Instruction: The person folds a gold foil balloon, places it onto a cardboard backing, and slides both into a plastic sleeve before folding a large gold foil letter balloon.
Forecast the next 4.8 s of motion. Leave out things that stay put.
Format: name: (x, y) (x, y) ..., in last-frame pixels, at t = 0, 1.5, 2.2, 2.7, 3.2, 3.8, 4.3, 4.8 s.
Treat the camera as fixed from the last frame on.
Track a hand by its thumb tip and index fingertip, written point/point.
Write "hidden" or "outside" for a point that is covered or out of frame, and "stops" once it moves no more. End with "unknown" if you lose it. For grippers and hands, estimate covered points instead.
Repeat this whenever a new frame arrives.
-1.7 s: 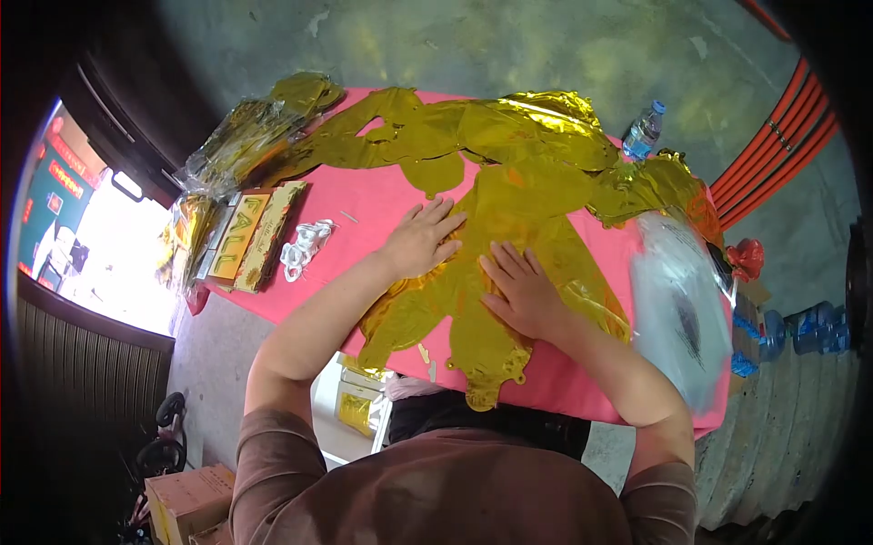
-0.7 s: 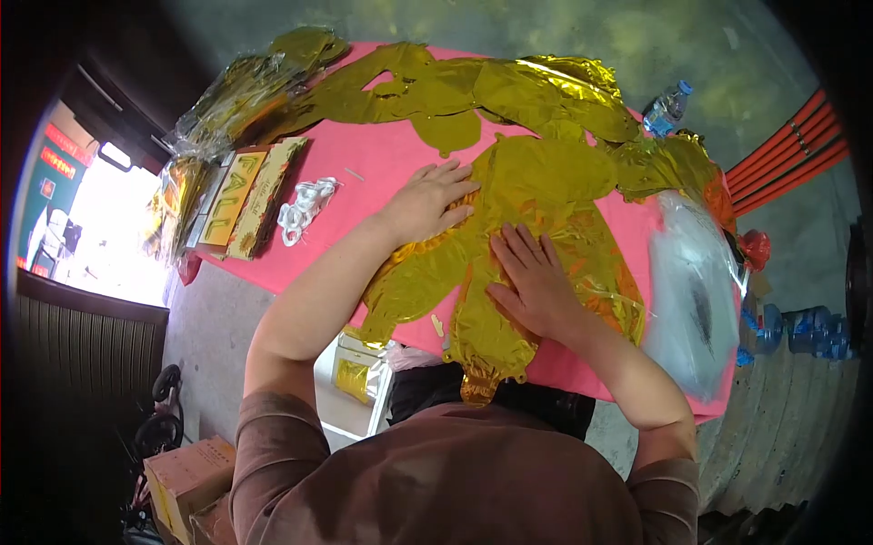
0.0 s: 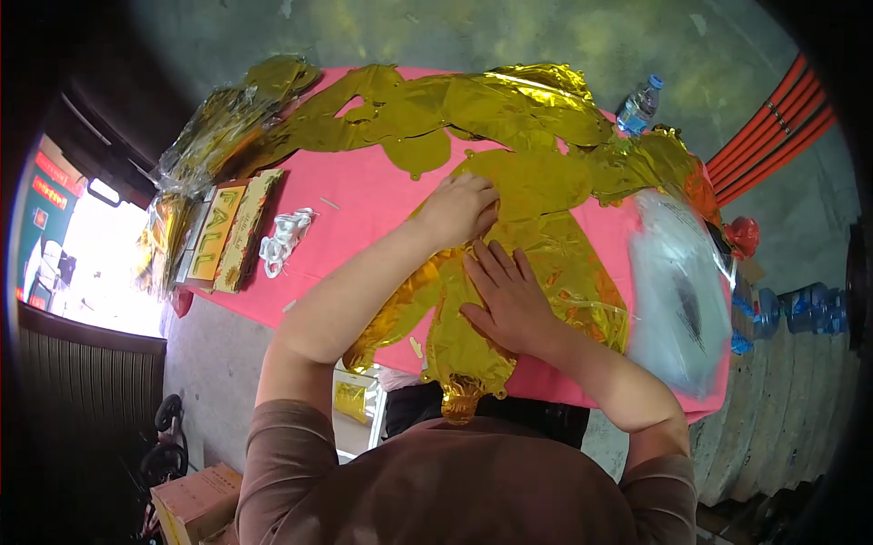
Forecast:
gold foil L-shaped balloon: (634, 166) (628, 164) (614, 164) (616, 164) (613, 163) (613, 163) (625, 164) (618, 161)

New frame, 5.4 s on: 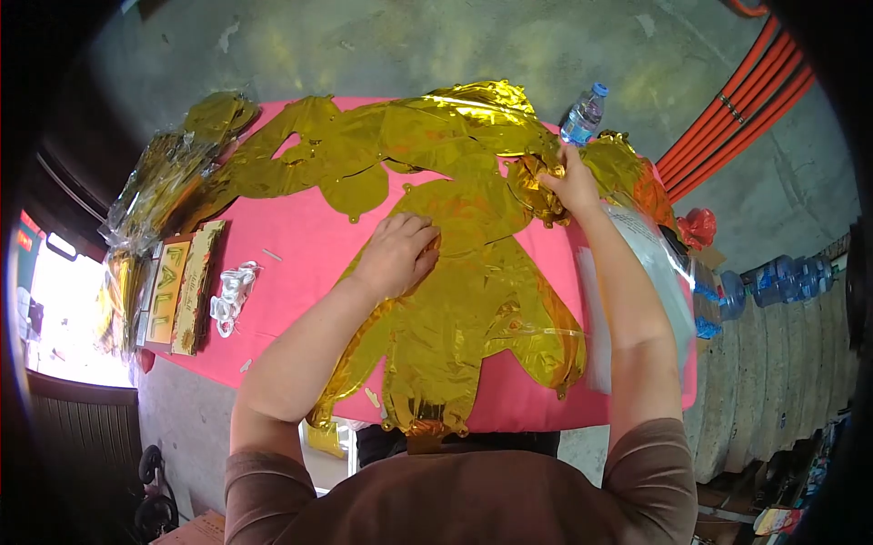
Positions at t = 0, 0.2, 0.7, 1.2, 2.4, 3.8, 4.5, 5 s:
gold foil L-shaped balloon: (557, 183) (553, 183) (556, 184) (552, 185) (554, 180) (699, 134) (606, 63) (412, 276)
right hand: (542, 175)/(556, 152) (536, 180)/(545, 143) (534, 174)/(548, 179) (534, 164)/(538, 173) (558, 170)/(560, 164) (764, 99)/(757, 97) (666, 60)/(634, 27) (512, 371)/(492, 348)

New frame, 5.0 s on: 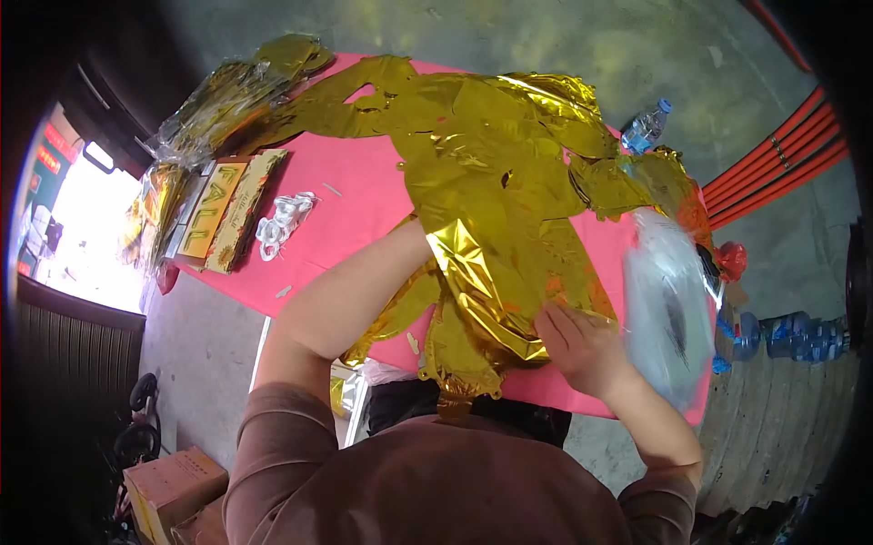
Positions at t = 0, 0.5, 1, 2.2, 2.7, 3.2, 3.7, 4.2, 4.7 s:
gold foil L-shaped balloon: (477, 232) (497, 257) (493, 239) (495, 236) (491, 245) (478, 254) stops
left hand: (481, 180)/(503, 176) (498, 231)/(509, 193) (498, 211)/(505, 195) (462, 225)/(484, 181) (475, 201)/(484, 191) (437, 230)/(448, 216) (438, 234)/(457, 215) stops
right hand: (556, 340)/(543, 313) (538, 384)/(533, 361) (542, 198)/(552, 176) (492, 204)/(511, 168) (480, 225)/(503, 183) (478, 225)/(500, 183) (477, 226)/(496, 184) stops

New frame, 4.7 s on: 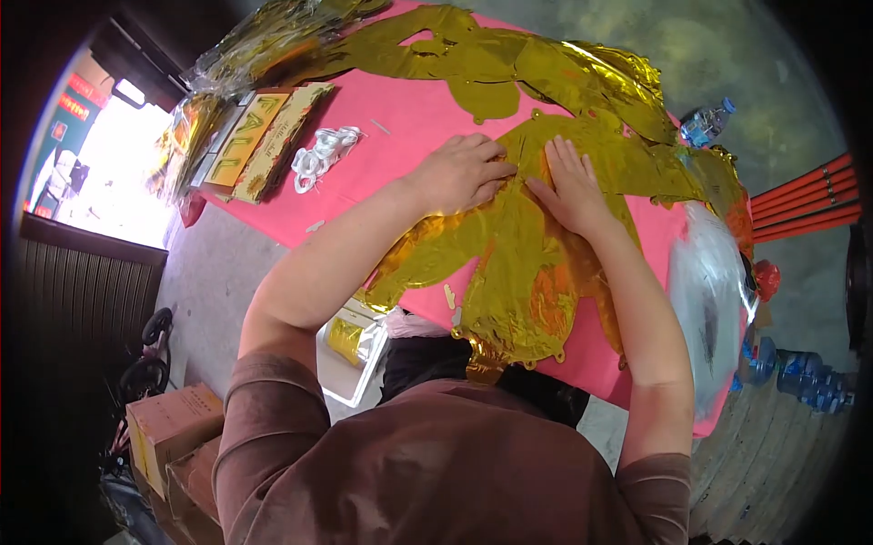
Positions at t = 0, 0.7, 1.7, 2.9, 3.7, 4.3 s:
left hand: (493, 188)/(511, 170) (492, 186)/(507, 168) (475, 348)/(476, 359) (483, 344)/(475, 373) (486, 349)/(490, 371) (487, 350)/(486, 376)

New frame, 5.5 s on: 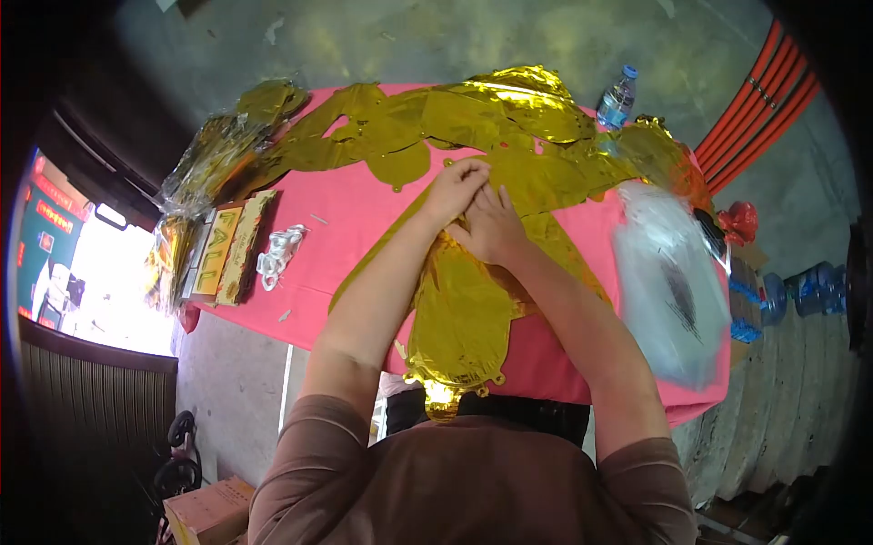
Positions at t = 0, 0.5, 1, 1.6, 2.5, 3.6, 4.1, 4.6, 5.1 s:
layered gold foil letter balloons: (525, 266) (525, 266) (523, 268) (522, 269) (499, 268) (504, 269) (507, 268) (502, 264) (498, 265)
gold foil L-shaped balloon: (471, 259) (486, 253) (488, 254) (488, 255) (479, 259) stops
left hand: (487, 173)/(490, 173) (497, 194)/(497, 189) (506, 212)/(504, 196) (508, 211)/(509, 199) (503, 213)/(510, 198) (506, 210)/(511, 195) (505, 211)/(511, 195) stops
right hand: (449, 229)/(459, 185) (526, 211)/(535, 197) (562, 255)/(577, 249) (575, 270)/(585, 262) (524, 247)/(507, 205) (525, 319)/(529, 313) (583, 270)/(588, 265) (563, 253)/(572, 253) (549, 230)/(548, 205)

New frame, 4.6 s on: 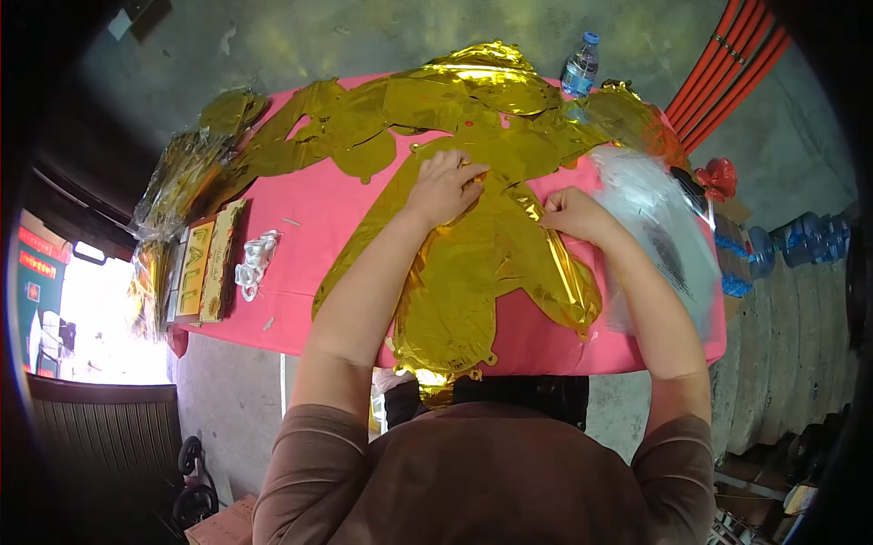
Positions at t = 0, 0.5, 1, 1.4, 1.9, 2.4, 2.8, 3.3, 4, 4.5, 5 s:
layered gold foil letter balloons: (480, 243) (476, 244) (447, 248) (450, 246) (444, 251) (441, 257) (442, 262) (442, 260) (431, 241) stops
gold foil L-shaped balloon: (461, 240) (460, 244) (451, 269) (455, 266) (450, 273) (448, 283) (450, 287) (449, 285) (441, 267) stops
left hand: (479, 189)/(483, 169) (476, 187)/(480, 165) (461, 185)/(471, 164) (461, 185)/(475, 169) (459, 182)/(462, 182) (455, 182)/(455, 182) (454, 178)/(456, 177) (455, 180)/(462, 177) (420, 143)/(426, 142) (479, 171)/(479, 150) (478, 169)/(479, 143)
right hand: (542, 224)/(551, 223) (524, 202)/(520, 177) (481, 168)/(480, 184) (467, 165)/(471, 152) (503, 202)/(504, 170) (466, 239)/(483, 197) (480, 227)/(481, 190) (468, 258)/(476, 214) (458, 268)/(467, 221) stops

